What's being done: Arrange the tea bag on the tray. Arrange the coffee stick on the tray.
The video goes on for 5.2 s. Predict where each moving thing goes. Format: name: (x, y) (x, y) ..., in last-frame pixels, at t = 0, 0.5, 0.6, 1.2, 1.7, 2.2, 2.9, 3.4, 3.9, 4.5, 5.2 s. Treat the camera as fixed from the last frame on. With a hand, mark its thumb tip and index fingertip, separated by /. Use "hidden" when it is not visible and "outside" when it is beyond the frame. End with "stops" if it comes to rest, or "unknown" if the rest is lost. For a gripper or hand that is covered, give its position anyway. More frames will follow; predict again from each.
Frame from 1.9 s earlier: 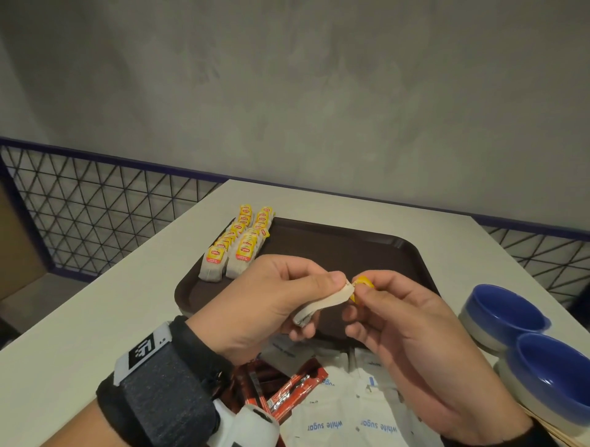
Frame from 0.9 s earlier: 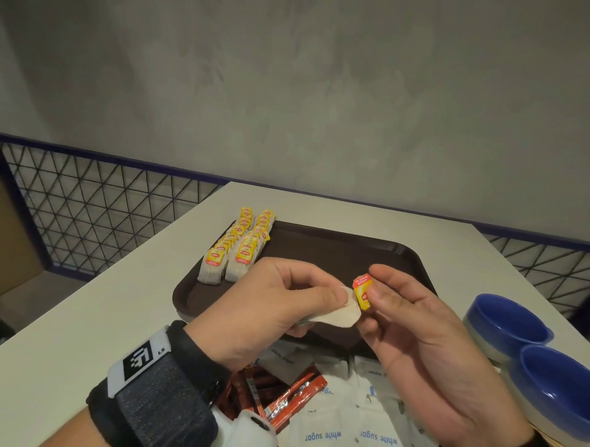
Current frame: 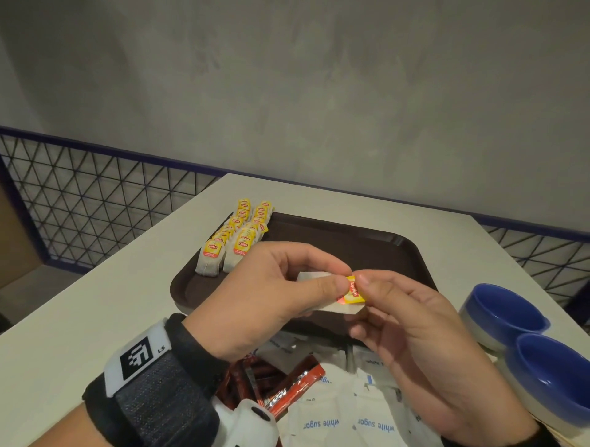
tea bag with yellow tag: (337, 293) (347, 282) (347, 282) (353, 286) (354, 294) (296, 235) (233, 263) (224, 264) (231, 261) stops
bunch of red coffee sticks: (272, 385) (272, 385) (272, 385) (272, 385) (272, 385) (272, 385) (272, 385) (272, 385) (252, 395) (288, 358) (364, 343)
left hand: (344, 283)/(351, 275) (340, 296)/(341, 280) (343, 297)/(345, 281) (343, 290)/(346, 288) (347, 289)/(348, 288) (253, 215)/(256, 210) (116, 183)/(117, 185) (129, 185)/(132, 186) (133, 185)/(132, 191) (164, 198)/(156, 204) (367, 284)/(358, 303)
right hand: (357, 288)/(339, 282) (366, 286)/(355, 278) (367, 287)/(357, 276) (362, 280)/(364, 275) (359, 284)/(364, 277) (295, 234)/(291, 239) (229, 260)/(240, 254) (220, 283)/(232, 287) outside/(185, 374) (237, 396)/(212, 364) (350, 322)/(342, 271)

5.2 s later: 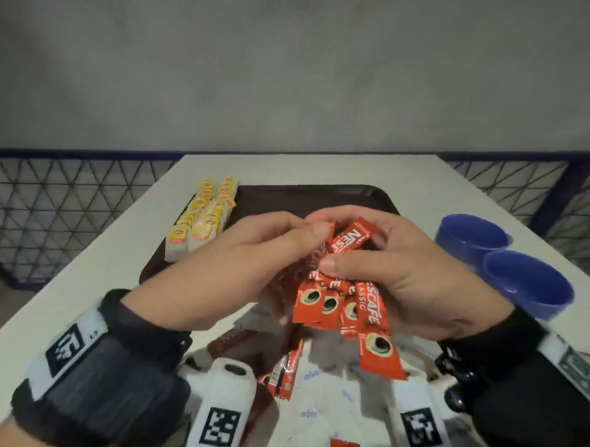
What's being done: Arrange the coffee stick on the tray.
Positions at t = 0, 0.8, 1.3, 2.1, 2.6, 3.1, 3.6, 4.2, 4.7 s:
bunch of red coffee sticks: (343, 293) (307, 292) (278, 244) (254, 226) (126, 188) (121, 202) (121, 202) (119, 201) (141, 203)
red Nescafe coffee stick: hidden hidden (296, 271) (270, 242) (42, 112) (192, 180) (178, 183) stops
left hand: (327, 232)/(326, 254) (332, 319)/(339, 299) (305, 268)/(309, 262) (282, 240)/(295, 234) (140, 174)/(148, 180) (133, 185)/(137, 189) (131, 182)/(140, 188) (128, 181)/(139, 189) (147, 188)/(157, 194)
right hand: (318, 274)/(304, 226) (300, 276)/(298, 230) (321, 257)/(313, 257) (311, 267)/(300, 253) (283, 144)/(279, 146) (273, 192)/(273, 190) (264, 175)/(268, 179) (243, 218)/(227, 217) (240, 215)/(240, 220)

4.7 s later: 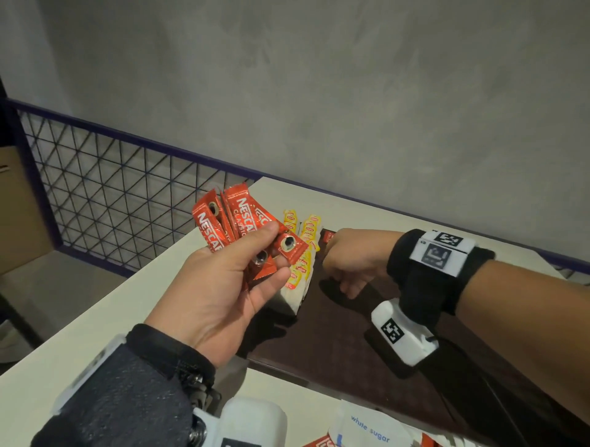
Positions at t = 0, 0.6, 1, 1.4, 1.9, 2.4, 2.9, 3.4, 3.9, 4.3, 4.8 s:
bunch of red coffee sticks: (242, 229) (239, 235) (241, 245) (245, 251) (246, 249) (246, 252) (245, 254) (245, 253) (245, 254) (245, 252) (253, 262)
red Nescafe coffee stick: (327, 237) (327, 237) (327, 237) (327, 237) (327, 237) (327, 237) (327, 237) (337, 249) (336, 245) (336, 243) (336, 241)
red Nescafe coffee stick: hidden (297, 190) (348, 244) (349, 248) (342, 239) (335, 239) (335, 237) (339, 243) (336, 244) stops
left hand: (277, 225)/(279, 233) (278, 220)/(283, 233) (255, 215)/(274, 227) (254, 221)/(275, 232) (257, 221)/(282, 236) (257, 222)/(280, 237) (256, 222)/(279, 237) (258, 223)/(279, 238) (258, 223)/(279, 239) (257, 222)/(278, 238) (263, 239)/(276, 234)
right hand: (333, 269)/(328, 273) (333, 210)/(328, 204) (369, 250)/(367, 247) (365, 255)/(371, 248) (352, 254)/(364, 241) (351, 256)/(348, 250) (347, 250)/(352, 245) (352, 264)/(356, 261) (350, 255)/(349, 247) (348, 253)/(346, 247) (346, 227)/(352, 229)

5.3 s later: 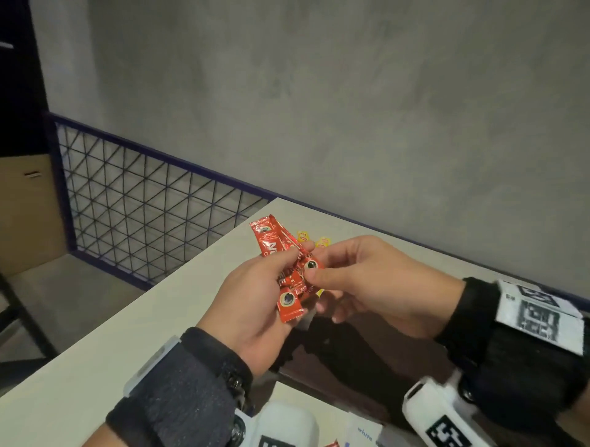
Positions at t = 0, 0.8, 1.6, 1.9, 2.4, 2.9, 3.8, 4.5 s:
bunch of red coffee sticks: (280, 263) (268, 269) (270, 270) (271, 271) (275, 266) (286, 270) (278, 272) (284, 273)
red Nescafe coffee stick: (297, 247) (349, 273) (346, 275) (340, 273) (347, 273) stops
red Nescafe coffee stick: hidden hidden hidden hidden hidden (317, 232) (346, 280) (346, 279)
left hand: (297, 247)/(318, 248) (287, 245)/(298, 247) (289, 245)/(301, 247) (287, 244)/(300, 249) (288, 242)/(305, 238) (294, 240)/(321, 253) (283, 234)/(298, 257) (285, 249)/(301, 271)
right hand: (304, 275)/(301, 288) (367, 282)/(370, 278) (354, 275)/(361, 272) (350, 277)/(354, 276) (329, 243)/(333, 254) (326, 256)/(327, 268) (360, 282)/(367, 277) (350, 273)/(358, 274)

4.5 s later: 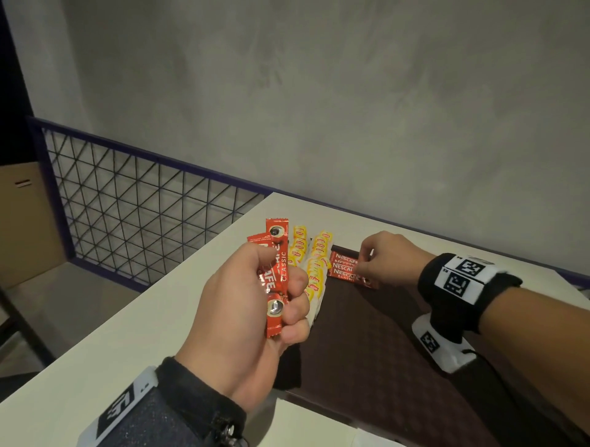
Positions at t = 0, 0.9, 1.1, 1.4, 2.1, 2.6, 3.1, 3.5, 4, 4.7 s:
red Nescafe coffee stick: hidden (372, 215) (373, 246) (372, 264) (370, 301) (351, 282) (343, 282) (349, 282) stops
red Nescafe coffee stick: hidden (290, 260) (290, 262) (291, 263) (290, 261) (293, 263) (292, 264) (306, 265) (377, 293) (353, 289)
left hand: (276, 249)/(295, 273) (294, 235)/(301, 247) (295, 235)/(300, 247) (299, 237)/(305, 248) (296, 237)/(299, 246) (302, 239)/(307, 247) (301, 242)/(307, 248) (315, 249)/(309, 259) (296, 230)/(292, 248) (295, 235)/(297, 252)
right hand: (353, 269)/(362, 269) (373, 237)/(368, 243) (390, 260)/(389, 269) (400, 273)/(403, 270) (390, 308)/(388, 308) (366, 285)/(365, 279) (353, 285)/(356, 284) (320, 277)/(320, 275) (396, 298)/(395, 300) (356, 279)/(358, 278)

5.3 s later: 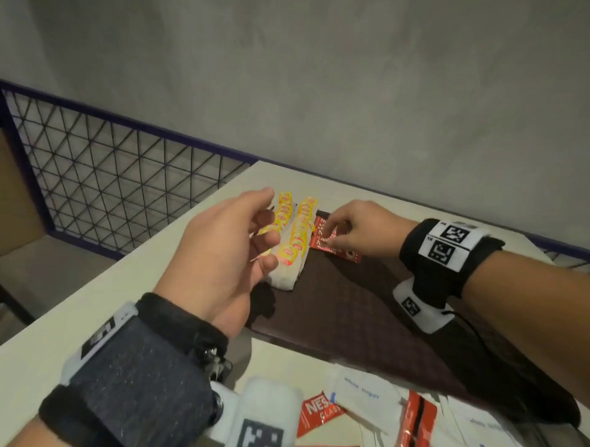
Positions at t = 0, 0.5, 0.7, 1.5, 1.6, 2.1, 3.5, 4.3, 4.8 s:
bunch of red coffee sticks: hidden outside outside (281, 420) (283, 413) outside outside outside outside
left hand: (274, 192)/(274, 205) (258, 193)/(255, 211) (244, 182)/(246, 199) (250, 180)/(250, 198) (241, 172)/(242, 180) outside outside outside outside
right hand: (328, 243)/(324, 240) outside/(261, 425) outside (281, 430)/(258, 409) (281, 431)/(265, 406) outside/(312, 422) outside outside outside

